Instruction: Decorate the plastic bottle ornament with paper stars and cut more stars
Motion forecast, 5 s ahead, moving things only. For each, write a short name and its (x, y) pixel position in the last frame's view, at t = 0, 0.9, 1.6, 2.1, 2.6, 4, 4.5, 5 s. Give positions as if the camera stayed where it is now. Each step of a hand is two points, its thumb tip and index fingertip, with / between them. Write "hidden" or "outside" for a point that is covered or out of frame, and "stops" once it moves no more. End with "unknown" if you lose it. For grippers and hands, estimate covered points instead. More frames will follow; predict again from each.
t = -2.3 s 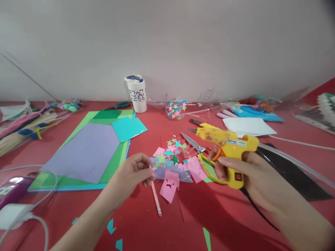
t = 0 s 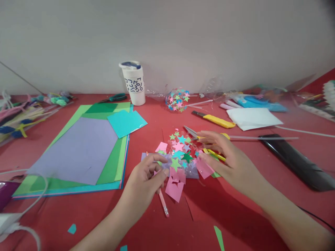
left hand: (167, 169)/(167, 165) (167, 166)/(169, 165) (158, 154)/(162, 153) (164, 154)/(166, 156) (176, 188)/(180, 178) (182, 192)/(181, 175) (181, 191)/(181, 175) (182, 189)/(185, 174)
right hand: (201, 153)/(200, 136) (189, 171)/(187, 167) (200, 162)/(196, 162) (205, 165)/(200, 165) (201, 174)/(195, 175) (198, 176)/(193, 177) (197, 176)/(192, 178) (195, 172)/(193, 176)

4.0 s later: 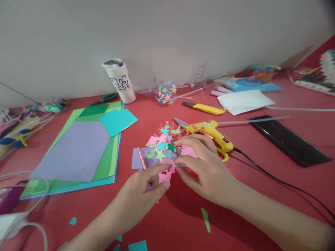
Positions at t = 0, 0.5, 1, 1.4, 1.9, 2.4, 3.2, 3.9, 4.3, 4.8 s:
left hand: (167, 180)/(169, 165) (167, 179)/(170, 165) (167, 178)/(172, 164) (168, 176)/(173, 164) (171, 176)/(173, 162) (171, 165)/(175, 163) (170, 167)/(173, 173) (164, 169)/(168, 164) (163, 169)/(161, 172) (168, 175)/(167, 182)
right hand: (181, 164)/(176, 165) (180, 164)/(175, 167) (179, 161)/(177, 165) (180, 163)/(178, 167) (180, 159)/(177, 162) (179, 158)/(177, 164) (179, 157)/(174, 165) (181, 153)/(176, 156) (187, 149)/(181, 153) (181, 155)/(176, 153)

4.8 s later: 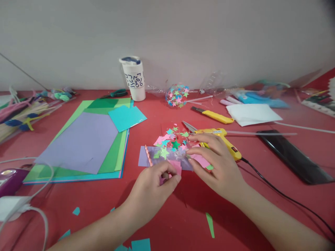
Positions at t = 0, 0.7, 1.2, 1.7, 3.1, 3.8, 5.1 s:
yellow hot glue gun: (216, 133) (216, 133) (217, 134) (231, 120) (227, 162) (226, 161) (227, 164)
left hand: (178, 175)/(175, 182) (158, 158)/(157, 155) (157, 150)/(153, 148) (173, 149)/(166, 150) (163, 153)/(161, 152) (164, 154)/(162, 152) (161, 156)/(167, 155)
right hand: (193, 157)/(188, 155) (204, 166)/(194, 167) (223, 137)/(230, 142) (234, 130)/(232, 132) (216, 170)/(207, 171) (217, 166)/(207, 168) (214, 170)/(215, 176)

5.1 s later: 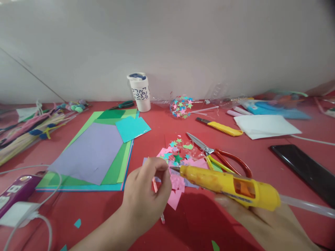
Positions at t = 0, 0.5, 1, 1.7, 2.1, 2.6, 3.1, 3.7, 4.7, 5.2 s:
yellow hot glue gun: (233, 185) (244, 143) (223, 149) (228, 149) stops
pink paper star: hidden hidden (185, 187) (197, 186) (187, 181) (189, 182) (187, 186) (190, 184) (188, 177) (189, 176)
left hand: (161, 172)/(167, 172) (167, 170)/(165, 173) (181, 181)/(173, 183) (169, 177)/(173, 184) (175, 182)/(183, 181) (178, 179)/(185, 181) (174, 185)/(187, 182) (180, 185)/(188, 182) (181, 181)/(188, 190) (182, 181)/(190, 187)
right hand: (217, 192)/(219, 200) (234, 156)/(237, 163) (229, 157)/(238, 161) (213, 189)/(207, 195) (196, 179)/(194, 185) (198, 179)/(198, 186) (200, 183)/(196, 190) (201, 184)/(197, 187) (194, 173)/(189, 177) (194, 172)/(194, 180)

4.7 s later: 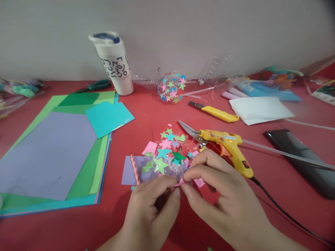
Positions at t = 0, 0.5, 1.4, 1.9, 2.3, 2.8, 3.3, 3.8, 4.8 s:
clear plastic bottle ornament with paper stars: (172, 153) (172, 153) (175, 153) (180, 151) (179, 150) (176, 145) (174, 147) (168, 153) (180, 144)
pink paper star: (181, 183) (182, 183) (186, 179) (198, 175) (204, 175) (186, 161) (174, 153) (166, 161) hidden
left hand: (172, 189)/(181, 201) (174, 189)/(183, 195) (165, 179)/(163, 150) (164, 176)/(162, 150) (168, 175)/(165, 145) (168, 170)/(161, 142) (170, 166)/(162, 152) (164, 167)/(156, 145) (182, 167)/(169, 141)
right hand: (189, 179)/(183, 186) (190, 178)/(189, 192) (197, 176)/(185, 168) (207, 180)/(198, 170) (200, 180)/(198, 166) (215, 150)/(209, 148) (210, 171)/(200, 169) (211, 159)/(202, 150) (226, 183)/(212, 147)

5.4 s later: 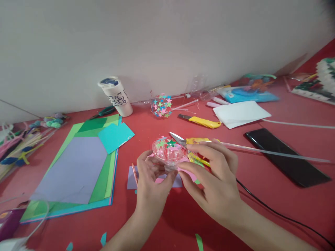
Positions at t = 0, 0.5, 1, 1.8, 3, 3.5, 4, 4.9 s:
clear plastic bottle ornament with paper stars: (167, 153) (165, 157) (169, 157) (167, 157) (167, 163) (169, 158) (169, 158) (167, 156)
pink paper star: hidden (174, 169) (180, 165) (181, 168) (179, 187) (177, 166) (177, 160) (176, 154)
left hand: (173, 169)/(154, 154) (172, 175)/(146, 157) (183, 180)/(160, 160) (174, 176)/(153, 158) (169, 176)/(150, 163) (178, 176)/(159, 162) (178, 177)/(158, 163) (174, 173)/(156, 161)
right hand: (187, 169)/(180, 167) (182, 177)/(178, 181) (185, 174)/(182, 179) (180, 174)/(176, 178) (180, 190)/(181, 180) (184, 176)/(185, 182) (185, 173)/(182, 179) (185, 175)/(183, 179)

